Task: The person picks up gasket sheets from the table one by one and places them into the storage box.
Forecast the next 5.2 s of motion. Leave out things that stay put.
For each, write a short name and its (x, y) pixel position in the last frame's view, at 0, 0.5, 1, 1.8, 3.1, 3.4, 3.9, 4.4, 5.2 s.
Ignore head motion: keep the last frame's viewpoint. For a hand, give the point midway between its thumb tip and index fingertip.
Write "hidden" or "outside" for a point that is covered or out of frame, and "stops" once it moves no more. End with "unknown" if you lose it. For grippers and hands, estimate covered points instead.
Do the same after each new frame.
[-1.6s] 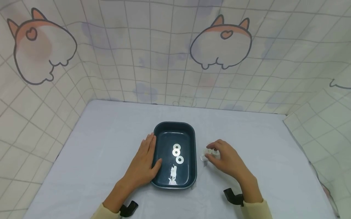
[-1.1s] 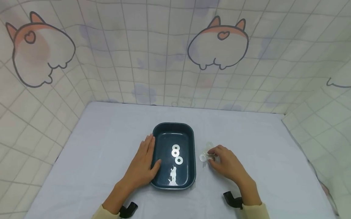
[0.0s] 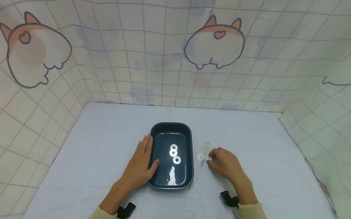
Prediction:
silver metal ring gasket: (208, 158) (208, 159) (208, 160) (208, 160) (209, 160) (208, 159) (204, 158) (204, 155) (198, 150)
right hand: (208, 157) (208, 158) (209, 160) (207, 159) (207, 158) (207, 157) (203, 157) (201, 154) (196, 148)

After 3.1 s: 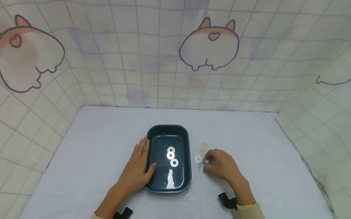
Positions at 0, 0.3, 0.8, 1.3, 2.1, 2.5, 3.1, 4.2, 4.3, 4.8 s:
silver metal ring gasket: (206, 161) (206, 160) (202, 160) (201, 157) (195, 152) (191, 149) (188, 144) (179, 139) (178, 138) (174, 144)
right hand: (204, 160) (204, 159) (200, 158) (198, 156) (193, 150) (189, 149) (186, 144) (178, 138) (178, 138) (176, 133)

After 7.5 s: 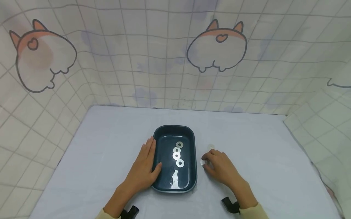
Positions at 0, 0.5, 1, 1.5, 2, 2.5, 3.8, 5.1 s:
silver metal ring gasket: (204, 162) (204, 163) (204, 163) (203, 163) (203, 164) (204, 164) (204, 161) (201, 148)
right hand: (202, 161) (203, 161) (204, 162) (203, 163) (204, 162) (203, 162) (203, 159) (199, 147)

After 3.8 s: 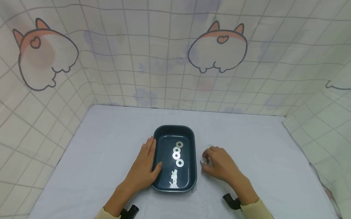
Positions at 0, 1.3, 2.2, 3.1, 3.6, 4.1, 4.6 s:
silver metal ring gasket: (203, 161) (201, 148) (193, 144) (185, 142) (180, 143) (174, 148) (168, 160)
right hand: (203, 159) (199, 147) (191, 144) (184, 142) (180, 143) (172, 147) (167, 150)

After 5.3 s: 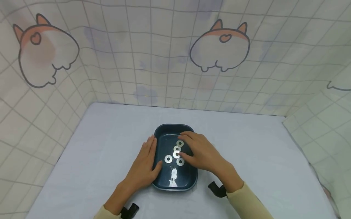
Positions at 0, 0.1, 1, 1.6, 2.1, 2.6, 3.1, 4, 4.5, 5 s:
right hand: (178, 145) (181, 144) (203, 143) (210, 149) (214, 152) stops

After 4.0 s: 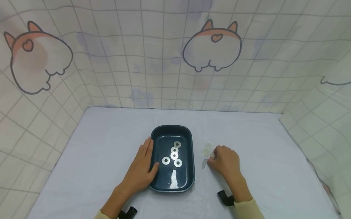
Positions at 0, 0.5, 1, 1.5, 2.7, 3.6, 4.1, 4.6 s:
silver metal ring gasket: (213, 155) (213, 155) (213, 154) (211, 153) (199, 149) (185, 147) (177, 145) (170, 143)
right hand: (212, 154) (212, 154) (212, 153) (209, 152) (197, 149) (183, 147) (177, 146) (169, 143)

